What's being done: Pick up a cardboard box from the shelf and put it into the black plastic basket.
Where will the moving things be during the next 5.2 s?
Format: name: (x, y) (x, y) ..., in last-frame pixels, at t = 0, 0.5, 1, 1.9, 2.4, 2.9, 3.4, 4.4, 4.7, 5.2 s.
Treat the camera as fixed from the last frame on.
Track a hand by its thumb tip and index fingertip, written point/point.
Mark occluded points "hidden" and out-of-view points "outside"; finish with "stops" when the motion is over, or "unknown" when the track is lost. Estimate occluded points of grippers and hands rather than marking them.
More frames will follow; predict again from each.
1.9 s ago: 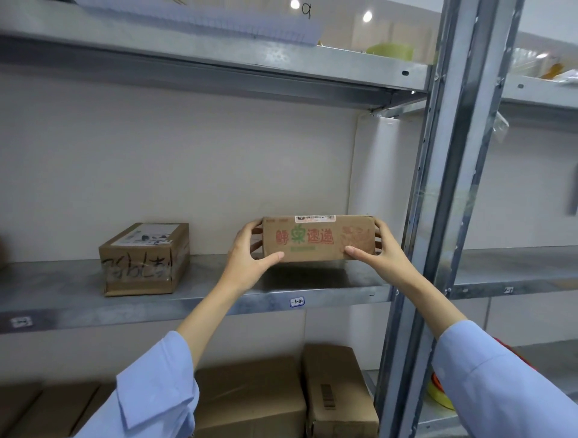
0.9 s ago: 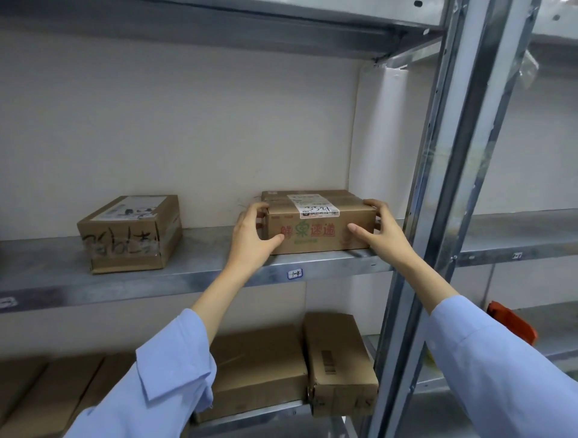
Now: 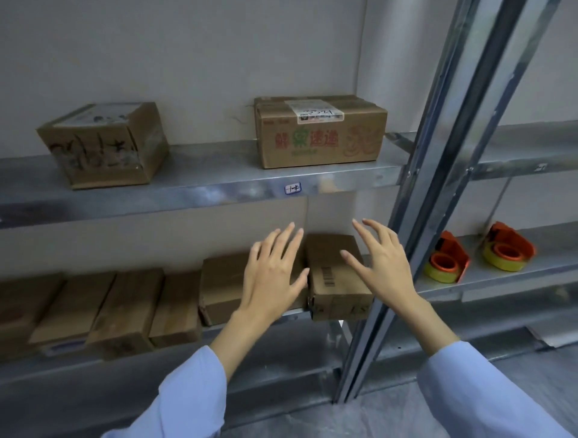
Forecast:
cardboard box with barcode and white label: (336, 275) (336, 275) (342, 272) (337, 273) (342, 267) (332, 247) (328, 254) (324, 239) (327, 252) (318, 261)
left hand: (305, 267)/(296, 229) (323, 300)/(306, 268) (338, 307)/(317, 276) (336, 311)/(312, 289) (333, 303)/(313, 286) (330, 298)/(300, 265) (325, 300)/(288, 261) (312, 286)/(278, 248) (313, 294)/(283, 259) (308, 302)/(279, 262)
right hand: (343, 250)/(357, 218) (349, 295)/(358, 263) (355, 307)/(357, 279) (350, 301)/(356, 275) (356, 290)/(364, 264) (344, 289)/(368, 247) (344, 277)/(363, 242) (337, 281)/(356, 235) (340, 291)/(355, 247) (336, 303)/(348, 250)

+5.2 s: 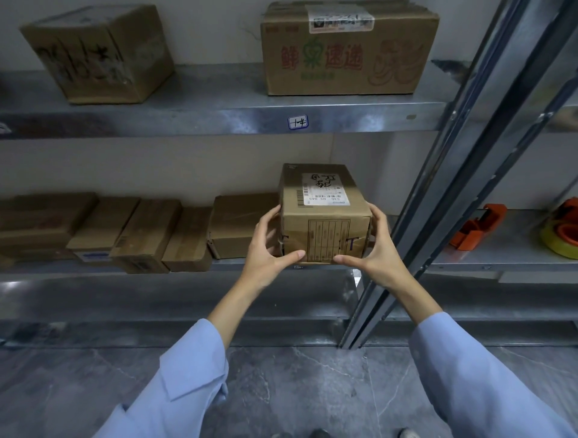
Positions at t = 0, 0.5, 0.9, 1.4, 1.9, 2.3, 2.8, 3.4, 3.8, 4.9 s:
cardboard box with barcode and white label: (324, 212) (342, 210) (349, 213) (349, 220) (346, 229) stops
cardboard box with blue note and 7786 label: (242, 226) (242, 226) (242, 226) (242, 226) (242, 226) (242, 226) (242, 226) (251, 217) (250, 217) (238, 193)
left hand: (305, 252)/(281, 207) (321, 255)/(303, 218) (329, 257)/(311, 215) (330, 263)/(315, 226) (331, 268)/(317, 237) (325, 262)/(314, 234) (271, 243)/(252, 213) (224, 240)/(209, 211) (224, 241)/(212, 216) (211, 224)/(189, 195)
right hand: (335, 258)/(360, 204) (351, 252)/(382, 210) (355, 259)/(387, 222) (357, 266)/(384, 230) (355, 271)/(380, 240) (361, 263)/(381, 239) (306, 242)/(319, 211) (289, 237)/(301, 207) (293, 241)/(305, 211) (286, 212)/(305, 186)

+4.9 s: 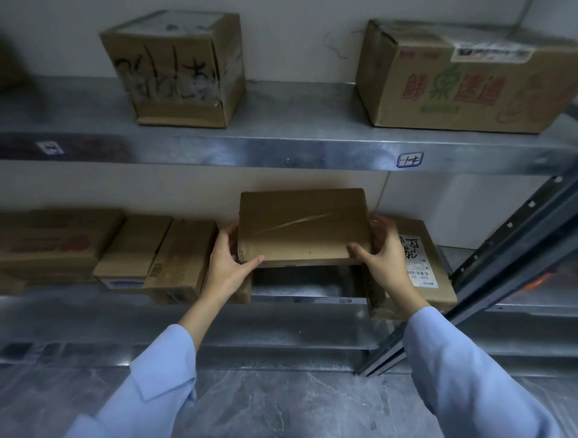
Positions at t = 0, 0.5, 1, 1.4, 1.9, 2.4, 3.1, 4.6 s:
cardboard box with blue note and 7786 label: (304, 227) (304, 220) (310, 215) (307, 217) (305, 220) (313, 233) (309, 237) (288, 247)
left hand: (263, 256)/(240, 222) (265, 253)/(239, 213) (266, 248)/(240, 210) (259, 249)/(237, 222) (265, 256)/(239, 225) (250, 263)/(238, 226) (240, 278)/(225, 206) (251, 296)/(240, 242)
right hand: (349, 246)/(370, 218) (344, 237)/(372, 198) (348, 237)/(366, 209) (350, 239)/(374, 224) (344, 246)/(368, 213) (350, 252)/(371, 212) (355, 254)/(371, 208) (336, 237)/(358, 191)

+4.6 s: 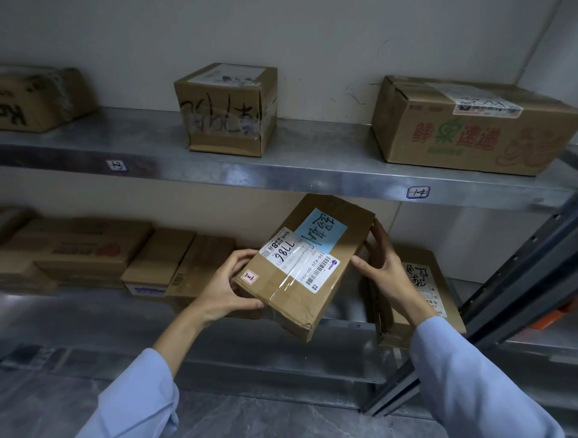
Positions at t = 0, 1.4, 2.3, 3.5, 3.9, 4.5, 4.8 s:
cardboard box with blue note and 7786 label: (304, 265) (298, 268) (301, 287) (287, 267) (286, 269) (275, 329) (266, 374)
left hand: (267, 308)/(259, 257) (278, 326)/(259, 268) (253, 286)/(240, 226) (237, 289)/(217, 251) (239, 296)/(219, 254) (217, 381)/(190, 320) (197, 422)/(178, 352)
right hand: (349, 259)/(370, 218) (327, 302)/(335, 270) (358, 312)/(346, 280) (366, 274)/(362, 260) (363, 282)/(360, 267) (348, 352)/(358, 314) (347, 409)/(357, 368)

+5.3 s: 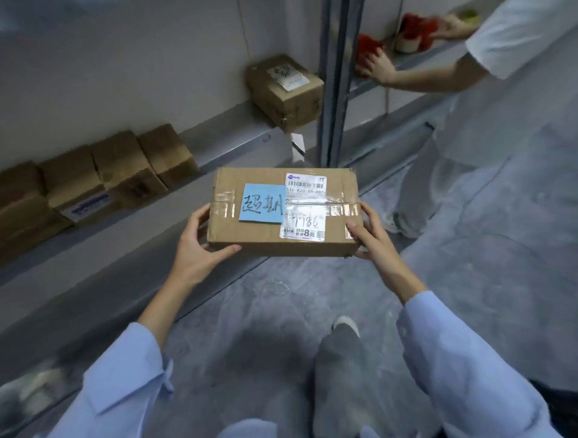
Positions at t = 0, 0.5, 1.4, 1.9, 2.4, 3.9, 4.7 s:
cardboard box with blue note and 7786 label: (284, 211) (461, 319) outside outside outside hidden hidden
left hand: (241, 249)/(217, 205) (391, 324)/(390, 264) outside outside outside (242, 315)/(200, 273) (138, 199)/(93, 173)
right hand: (349, 222)/(353, 202) (536, 388)/(563, 370) outside outside outside (310, 267)/(305, 218) (186, 171)/(173, 128)

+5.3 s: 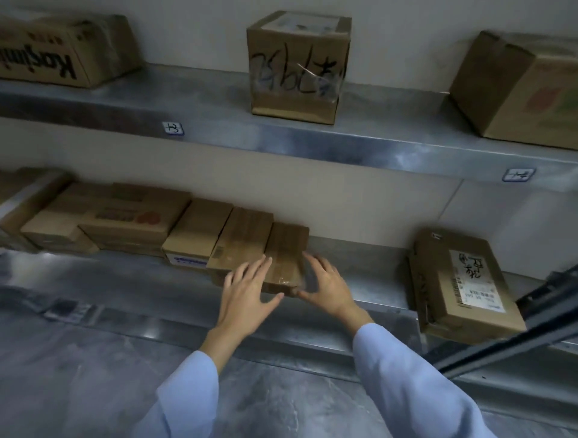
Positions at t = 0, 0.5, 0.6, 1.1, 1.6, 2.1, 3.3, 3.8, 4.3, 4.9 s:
small narrow taped cardboard box: (285, 256) (285, 256) (286, 259) (304, 268) (303, 264) (309, 248) (310, 254) (306, 255) stops
left hand: (284, 289)/(269, 254) (283, 298)/(270, 267) (283, 303)/(272, 272) (296, 307)/(284, 273) (299, 301)/(279, 259) (298, 279)/(286, 237) (301, 288)/(289, 251) (302, 288)/(289, 254) (302, 283)/(288, 247) (260, 261)/(240, 228)
right hand: (293, 291)/(304, 251) (282, 295)/(291, 262) (285, 295)/(292, 263) (306, 305)/(311, 271) (304, 301)/(312, 271) (313, 271)/(333, 241) (307, 289)/(323, 261) (306, 292)/(317, 264) (311, 278)/(318, 262) (295, 260)/(302, 244)

